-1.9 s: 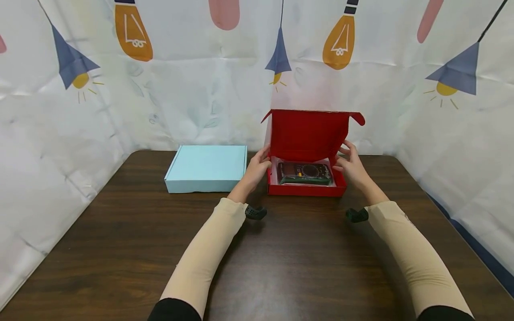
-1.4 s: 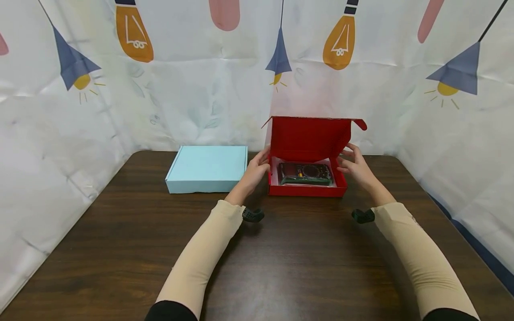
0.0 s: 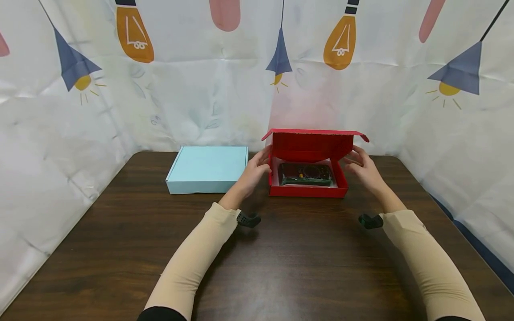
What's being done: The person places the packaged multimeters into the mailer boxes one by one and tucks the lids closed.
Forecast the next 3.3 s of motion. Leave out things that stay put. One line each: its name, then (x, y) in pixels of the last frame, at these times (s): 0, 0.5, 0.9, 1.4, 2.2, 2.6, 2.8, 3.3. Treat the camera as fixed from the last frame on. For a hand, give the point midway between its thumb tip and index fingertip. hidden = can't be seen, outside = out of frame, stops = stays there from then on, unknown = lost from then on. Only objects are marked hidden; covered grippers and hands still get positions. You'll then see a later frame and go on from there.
left hand: (264, 156) (265, 159) (264, 163) (262, 169) (259, 163) (259, 161) (261, 160) (262, 164)
right hand: (345, 153) (345, 153) (346, 157) (345, 162) (350, 160) (350, 159) (350, 160) (350, 164)

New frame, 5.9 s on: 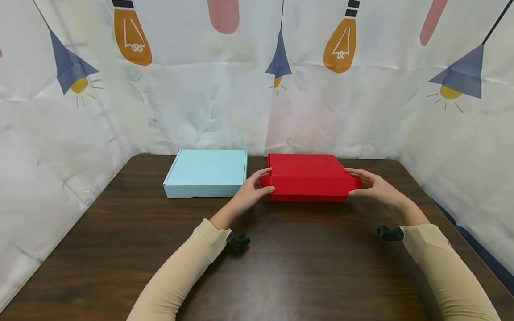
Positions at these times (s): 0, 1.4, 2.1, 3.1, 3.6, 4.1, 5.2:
left hand: (265, 179) (270, 176) (271, 175) (281, 178) unknown
right hand: (342, 182) (328, 178) (319, 179) (315, 183) (315, 184) (312, 183) (342, 199)

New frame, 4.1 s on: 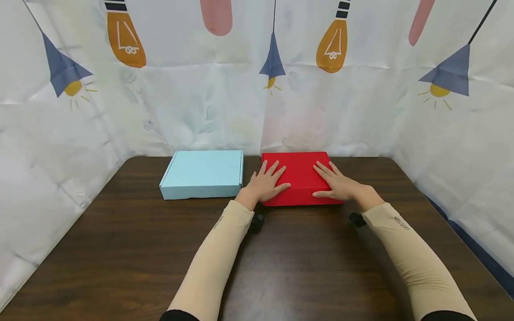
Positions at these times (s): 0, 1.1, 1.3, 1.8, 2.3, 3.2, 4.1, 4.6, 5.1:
right hand: (307, 182) (337, 196) (335, 198) (337, 195) (335, 193) (323, 180) (321, 182) (323, 188) (323, 188)

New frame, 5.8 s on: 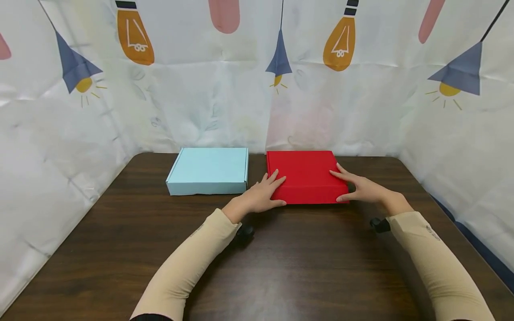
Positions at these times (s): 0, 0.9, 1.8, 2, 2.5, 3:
right hand: (328, 186) (319, 180) stops

